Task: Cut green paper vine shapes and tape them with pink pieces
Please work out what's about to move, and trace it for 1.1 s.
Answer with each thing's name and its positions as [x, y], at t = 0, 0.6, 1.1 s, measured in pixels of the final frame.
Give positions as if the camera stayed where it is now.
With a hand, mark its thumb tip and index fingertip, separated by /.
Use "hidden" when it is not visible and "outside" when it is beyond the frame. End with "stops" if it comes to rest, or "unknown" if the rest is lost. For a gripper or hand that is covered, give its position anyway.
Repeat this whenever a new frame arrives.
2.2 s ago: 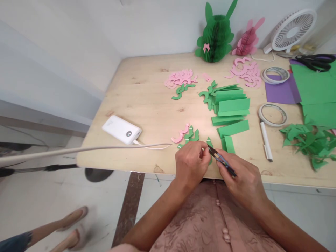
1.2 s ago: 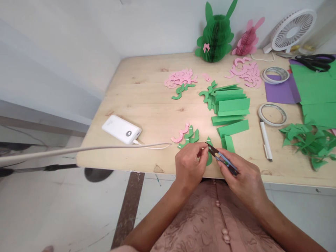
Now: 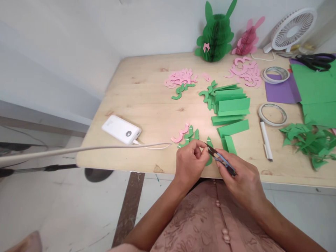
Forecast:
left hand: [205, 149]/[207, 151] [204, 147]/[206, 146] [206, 147]/[204, 140]

